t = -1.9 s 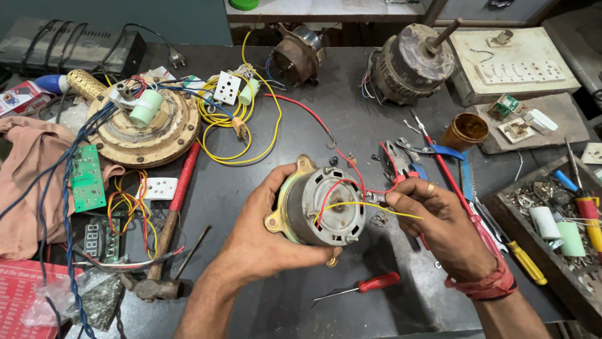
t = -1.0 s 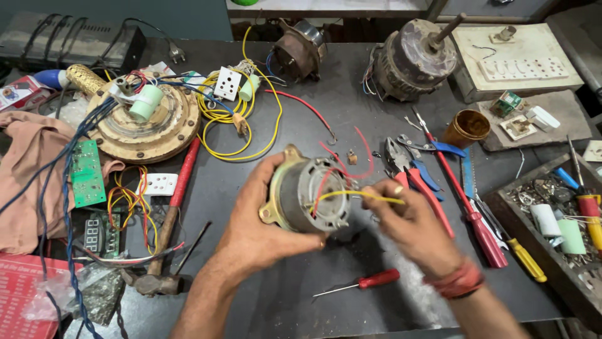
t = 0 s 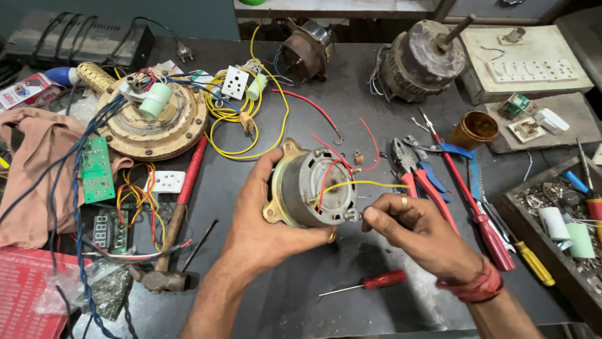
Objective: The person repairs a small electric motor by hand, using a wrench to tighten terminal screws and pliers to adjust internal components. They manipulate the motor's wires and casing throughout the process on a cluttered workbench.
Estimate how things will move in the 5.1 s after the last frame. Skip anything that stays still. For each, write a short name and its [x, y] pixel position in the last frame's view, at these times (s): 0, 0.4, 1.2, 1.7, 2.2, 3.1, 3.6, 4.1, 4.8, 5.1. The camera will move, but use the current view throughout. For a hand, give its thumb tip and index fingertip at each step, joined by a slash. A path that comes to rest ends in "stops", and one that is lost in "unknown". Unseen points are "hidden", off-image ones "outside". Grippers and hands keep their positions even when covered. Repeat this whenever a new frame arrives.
small silver open-ended wrench: [361, 217] [358, 228] [366, 226] [373, 181] [357, 184] [388, 177] [376, 192] [347, 187] [342, 184] [341, 179]
left hand: [329, 230]/[292, 153] [325, 241]/[300, 159] [326, 213]/[275, 148] [324, 226]/[299, 160] [328, 238]/[297, 147] [330, 221]/[303, 164] [329, 217]/[304, 157] [335, 228]/[307, 156] [337, 230]/[305, 156] [333, 235]/[309, 159]
right hand: [371, 218]/[368, 229] [368, 228]/[365, 238] [377, 234]/[371, 253] [382, 181]/[372, 186] [360, 188]/[353, 196] [377, 180]/[382, 172] [384, 201]/[376, 189] [354, 188]/[346, 189] [347, 186]/[346, 174] [346, 181]/[347, 161]

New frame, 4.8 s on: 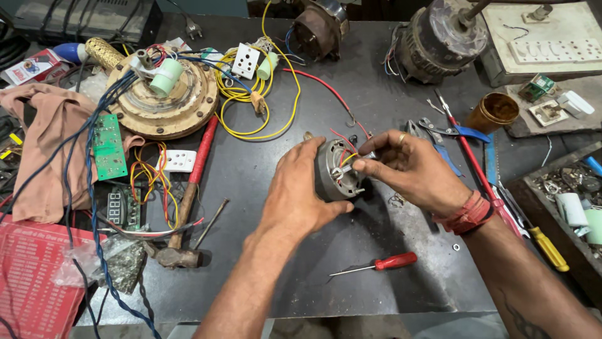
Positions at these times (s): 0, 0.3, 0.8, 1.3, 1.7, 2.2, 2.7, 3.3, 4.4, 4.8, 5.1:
small grey motor with brass flange and red and yellow wires: [335, 171] [333, 171] [335, 176] [332, 175] [332, 175] [332, 165] [331, 156] [336, 171] [335, 169] stops
small silver open-ended wrench: [355, 165] [354, 159] [351, 161] [351, 173] [355, 189] [342, 204] [284, 200] [332, 148] [359, 172] [355, 200] [344, 210]
left hand: [348, 210]/[317, 135] [345, 215]/[322, 138] [342, 220]/[328, 143] [336, 211]/[324, 143] [332, 207]/[322, 140] [335, 203]/[313, 133] [326, 173]/[315, 134] [339, 196]/[319, 135] [338, 202]/[317, 136] stops
right hand: [360, 166]/[359, 155] [359, 161]/[361, 141] [355, 166]/[353, 144] [354, 173]/[365, 165] [357, 189]/[377, 192] [334, 233]/[346, 213] [285, 222]/[280, 201] [310, 106]/[324, 110] [370, 151]/[377, 180] [368, 203]/[368, 235] [351, 221]/[348, 254]

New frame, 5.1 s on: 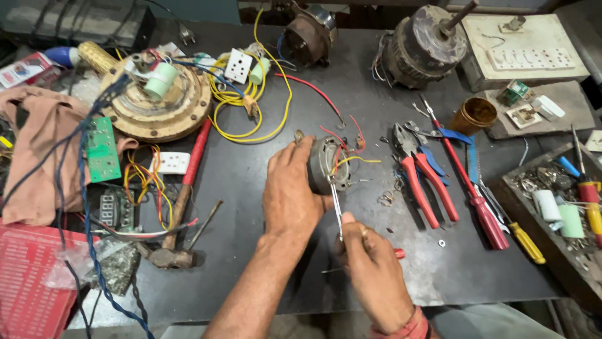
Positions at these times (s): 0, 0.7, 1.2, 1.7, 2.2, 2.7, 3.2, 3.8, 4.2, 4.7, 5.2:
small grey motor with brass flange and red and yellow wires: [328, 165] [326, 151] [321, 151] [324, 156] [324, 159] [324, 161] [323, 160] [324, 155] [325, 155] [326, 156] [325, 160]
small silver open-ended wrench: [338, 209] [332, 184] [360, 149] [340, 150] [332, 150] [337, 156] [336, 156] [333, 171] [331, 176] [353, 158] [353, 136]
left hand: [332, 202]/[307, 137] [328, 180]/[305, 126] [325, 181]/[306, 122] [328, 188]/[315, 127] [328, 194]/[313, 131] [328, 196]/[314, 131] [328, 190]/[313, 132] [328, 186]/[310, 128] [325, 181]/[305, 127] [330, 186]/[312, 126] [333, 188]/[312, 129]
right hand: [344, 220]/[342, 253] [332, 192]/[313, 201] [378, 156]/[365, 146] [353, 141]/[347, 136] [343, 145]/[336, 140] [349, 160]/[354, 144] [342, 164]/[356, 149] [341, 179]/[358, 202] [331, 179]/[339, 221] [369, 159]/[377, 157] [363, 137]/[371, 147]

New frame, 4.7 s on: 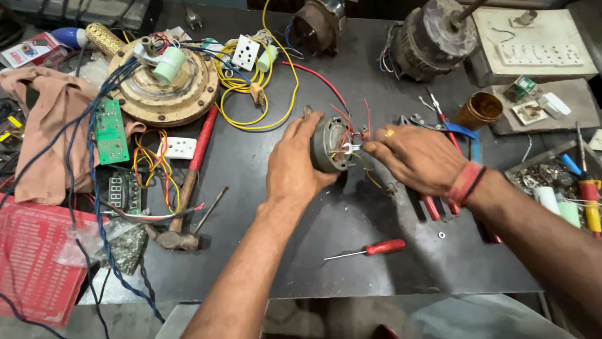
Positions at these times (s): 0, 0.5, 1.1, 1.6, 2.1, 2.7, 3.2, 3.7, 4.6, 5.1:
small silver open-ended wrench: [357, 147] [358, 125] [340, 120] [343, 119] [335, 128] [349, 149] [382, 111] [332, 112] stops
left hand: [334, 174]/[318, 114] [337, 176]/[317, 117] [334, 176]/[318, 118] [336, 172]/[319, 116] [322, 169]/[314, 118] [322, 175]/[321, 120] [332, 175]/[318, 119] stops
right hand: [373, 148]/[381, 146] [368, 126]/[375, 137] [349, 121]/[362, 114] [353, 123]/[353, 123] [340, 137]/[357, 175] [351, 158]/[340, 181] [398, 116]/[392, 105] [335, 102]/[326, 96] [331, 96]/[320, 93] [330, 100]/[325, 96]

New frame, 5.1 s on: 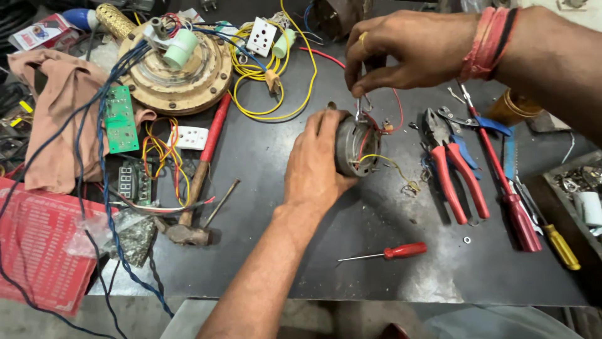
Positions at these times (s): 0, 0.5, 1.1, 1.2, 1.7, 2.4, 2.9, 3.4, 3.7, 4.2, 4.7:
small silver open-ended wrench: [359, 102] [366, 99] [372, 126] [370, 127] [368, 131] hidden hidden [353, 237] [354, 230] [474, 153] [394, 167]
left hand: [354, 176]/[342, 114] [361, 174]/[347, 116] [355, 179]/[347, 117] [355, 178]/[347, 119] [351, 174]/[345, 118] [348, 163]/[341, 118] [356, 165]/[351, 123] [367, 182]/[350, 119] [365, 179]/[350, 116] [363, 173]/[345, 111] [365, 169]/[343, 108]
right hand: [360, 93]/[352, 88] [360, 102]/[372, 82] [384, 123]/[407, 141] [380, 125]/[406, 148] [382, 137]/[397, 175] [356, 187]/[365, 159] [247, 105]/[249, 80] [369, 248]/[359, 228] [363, 248]/[366, 223] [487, 160]/[481, 148] [404, 170]/[396, 171]

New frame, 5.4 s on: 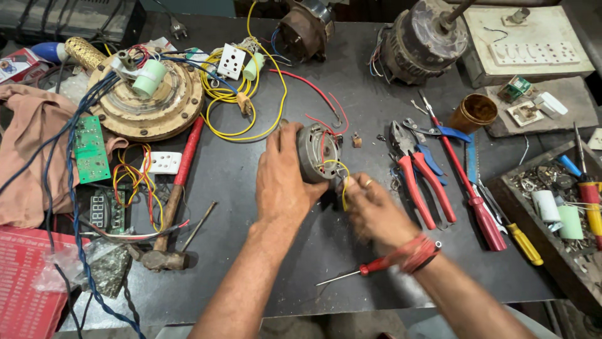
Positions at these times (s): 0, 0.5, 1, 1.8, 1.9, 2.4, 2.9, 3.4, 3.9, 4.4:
small silver open-ended wrench: [340, 186] [387, 172] [364, 165] [354, 172] [357, 173] [345, 183] [340, 177] [348, 195] [360, 185] [346, 182]
left hand: [327, 181]/[299, 126] [324, 181]/[298, 126] [323, 181]/[297, 126] [322, 192]/[310, 130] [321, 195]/[310, 131] [321, 194]/[310, 132] [322, 184]/[301, 124] [322, 184]/[301, 125] [319, 188]/[301, 127] [321, 192]/[307, 131]
right hand: [346, 186]/[339, 192] [390, 159]/[382, 166] [375, 158]/[382, 146] [361, 162]/[364, 159] [363, 167]/[368, 167] [350, 186]/[360, 175] [339, 183]/[349, 224] [351, 194]/[354, 211] [368, 191]/[358, 188] [355, 183]/[348, 185]

